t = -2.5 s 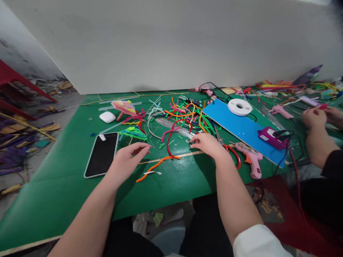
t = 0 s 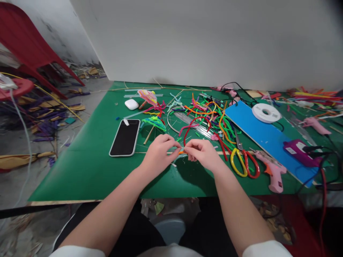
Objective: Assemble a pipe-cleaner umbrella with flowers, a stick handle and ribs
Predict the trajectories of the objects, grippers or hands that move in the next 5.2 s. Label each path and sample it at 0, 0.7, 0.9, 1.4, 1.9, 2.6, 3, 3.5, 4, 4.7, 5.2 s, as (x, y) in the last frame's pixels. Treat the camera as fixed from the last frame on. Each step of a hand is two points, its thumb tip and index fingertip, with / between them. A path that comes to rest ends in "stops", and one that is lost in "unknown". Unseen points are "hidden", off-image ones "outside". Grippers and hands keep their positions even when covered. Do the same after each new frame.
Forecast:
short pale blue pipe-cleaner piece: (182, 148) (181, 146) (185, 147) (186, 148) (181, 148) (190, 152) (190, 147) (181, 145) (176, 140) (182, 152) (192, 157)
left hand: (180, 149)/(181, 150) (179, 143)/(179, 139) (180, 149)/(184, 148) (184, 153)/(187, 148) (178, 145)/(179, 142) (189, 161)/(190, 159) (187, 155)/(188, 150) (173, 144)/(177, 145) (177, 142)/(177, 144) (180, 157)/(186, 156) (189, 158)/(190, 156)
right hand: (184, 148)/(185, 154) (184, 147)/(184, 152) (189, 145)/(188, 149) (189, 146)/(189, 150) (183, 152)/(184, 157) (189, 144)/(192, 151) (193, 140)/(192, 145) (183, 146)/(188, 154) (183, 150)/(174, 140) (182, 145)/(186, 158) (185, 140)/(182, 148)

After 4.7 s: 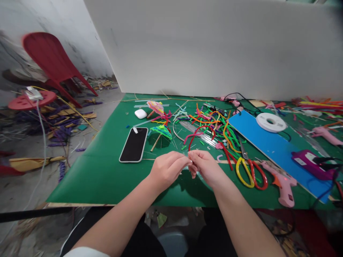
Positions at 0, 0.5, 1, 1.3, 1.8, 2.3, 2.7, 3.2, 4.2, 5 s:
short pale blue pipe-cleaner piece: (188, 159) (198, 164) (187, 152) (185, 151) (187, 153) (188, 162) (186, 154) (186, 153) (187, 153) (187, 156)
left hand: (186, 165)/(191, 163) (195, 166)/(195, 163) (184, 156)/(187, 151) (181, 154)/(183, 152) (181, 154)/(184, 153) (185, 161)/(186, 162) (185, 157)/(184, 158) (184, 154)/(183, 157) (183, 155)/(183, 157) (182, 159)/(185, 156)
right hand: (188, 152)/(191, 165) (191, 148)/(188, 156) (192, 150)/(190, 152) (189, 150)/(193, 161) (193, 145)/(196, 163) (192, 147)/(190, 163) (190, 152)/(184, 149) (191, 151)/(187, 156) (193, 148)/(192, 162) (189, 147)/(195, 168)

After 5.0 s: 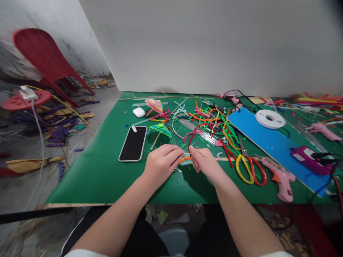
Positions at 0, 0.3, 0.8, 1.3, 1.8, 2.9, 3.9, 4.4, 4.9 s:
short pale blue pipe-cleaner piece: (187, 154) (185, 147) (186, 154) (186, 156) (183, 160) (181, 160) (179, 168) (179, 160) (180, 153)
left hand: (182, 157)/(185, 154) (181, 151)/(180, 152) (184, 156)/(184, 157) (182, 157)/(182, 159) (177, 156)/(177, 160) (173, 160)/(178, 161) (172, 163)/(175, 170) (172, 153)/(175, 156) (169, 144)/(169, 136)
right hand: (189, 145)/(196, 166) (188, 152)/(189, 133) (191, 150)/(188, 154) (190, 146)/(194, 163) (187, 149)/(197, 170) (187, 149)/(197, 173) (182, 156)/(195, 179) (184, 151)/(176, 160) (180, 155)/(180, 159)

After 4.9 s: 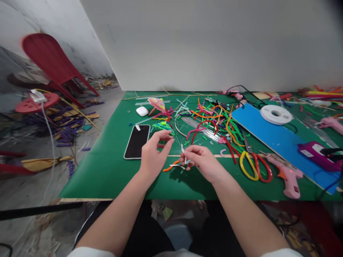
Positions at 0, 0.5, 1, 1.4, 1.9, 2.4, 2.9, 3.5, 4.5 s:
left hand: (172, 141)/(172, 133) (177, 144)/(174, 136) (179, 149)/(178, 145) (179, 152)/(183, 137) (184, 150)/(186, 145) (184, 148)/(183, 139) (184, 151)/(186, 155) (182, 152)/(183, 146) (180, 151)/(184, 148)
right hand: (183, 152)/(183, 156) (181, 155)/(181, 147) (184, 150)/(182, 151) (186, 151)/(186, 153) (183, 154)/(181, 156) (183, 152)/(184, 154) (188, 149)/(188, 151) (189, 148)/(189, 150) (190, 145)/(193, 158)

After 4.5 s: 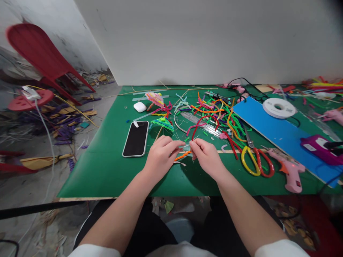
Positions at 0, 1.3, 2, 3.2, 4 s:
left hand: (181, 148)/(184, 145) (186, 148)/(185, 149) (189, 153)/(189, 145) (177, 149)/(183, 138) (172, 144)/(176, 133)
right hand: (191, 142)/(194, 155) (191, 151)/(181, 148) (196, 144)/(199, 156) (189, 147)/(188, 146) (189, 143)/(187, 143)

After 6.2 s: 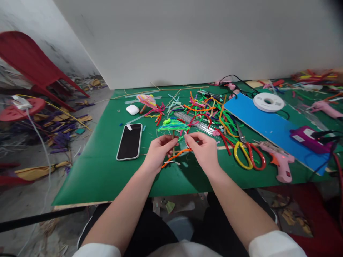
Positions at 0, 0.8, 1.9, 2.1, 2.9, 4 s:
green pipe-cleaner umbrella with stick handle: (173, 127) (173, 131) (183, 142) (184, 142) (186, 143) (187, 143)
pink glue gun with orange trigger: (280, 158) (280, 158) outside (273, 200) (243, 192) (240, 192)
left hand: (178, 140)/(177, 140) (178, 140)/(176, 139) (186, 147)/(188, 148) (188, 150)/(190, 148) (192, 153)/(193, 150) (193, 154)/(195, 151)
right hand: (186, 136)/(185, 141) (244, 149)/(240, 146) (305, 197)/(290, 187) (237, 193)/(241, 191) (225, 184)/(225, 188) (222, 182)/(224, 184)

